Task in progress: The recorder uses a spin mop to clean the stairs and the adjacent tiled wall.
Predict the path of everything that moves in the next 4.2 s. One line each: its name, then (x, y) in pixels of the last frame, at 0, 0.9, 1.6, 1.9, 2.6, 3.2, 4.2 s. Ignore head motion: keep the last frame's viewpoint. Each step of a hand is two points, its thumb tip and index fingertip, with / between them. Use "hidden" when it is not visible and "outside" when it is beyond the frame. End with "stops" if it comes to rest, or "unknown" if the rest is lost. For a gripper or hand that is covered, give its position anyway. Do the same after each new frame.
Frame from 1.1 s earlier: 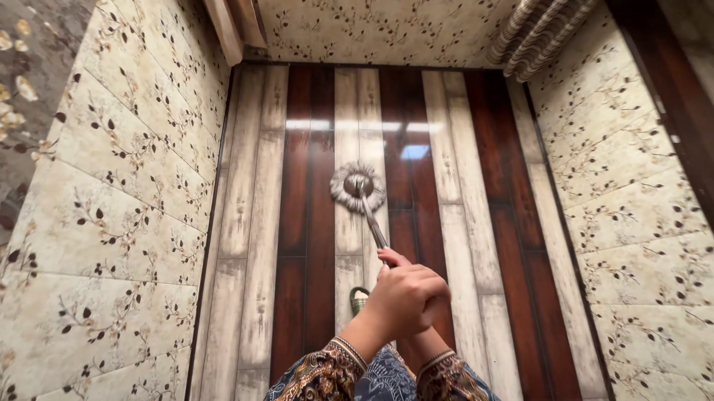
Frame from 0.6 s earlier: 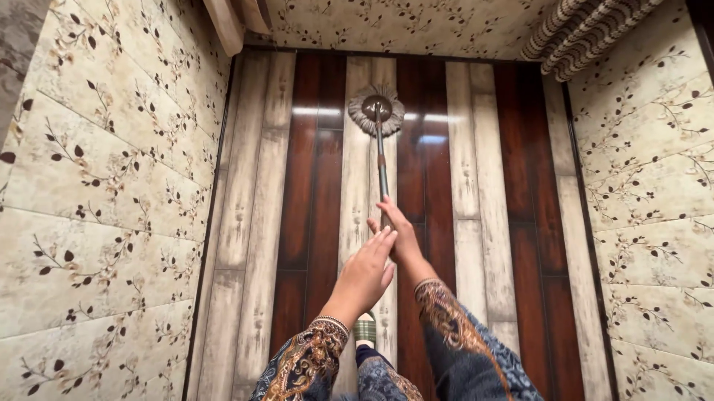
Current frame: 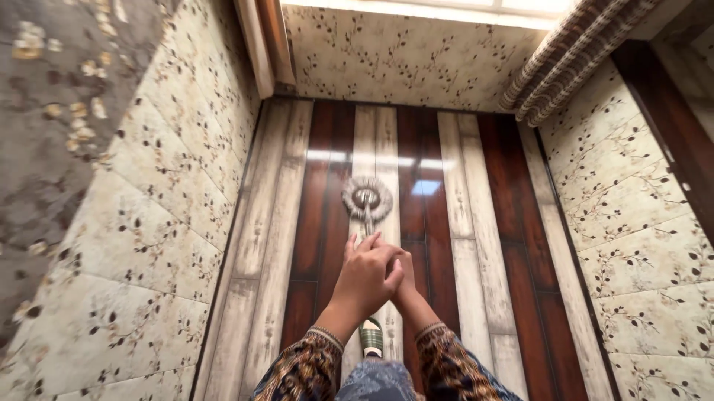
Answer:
spin mop with round gray head and metal handle: (367, 212) (355, 171) (346, 194) (325, 265) (330, 167) (319, 167) (293, 201)
left hand: (398, 264)/(400, 256) (402, 248)/(394, 218) (368, 255)/(379, 220) (382, 317)/(390, 295) (368, 260)/(367, 232) (336, 222)/(337, 212) (336, 249)/(337, 252)
right hand: (363, 259)/(367, 249) (359, 240)/(359, 223) (347, 241)/(346, 227) (321, 304)/(333, 274) (338, 244)/(340, 229) (329, 221)/(324, 207) (320, 258)/(316, 255)

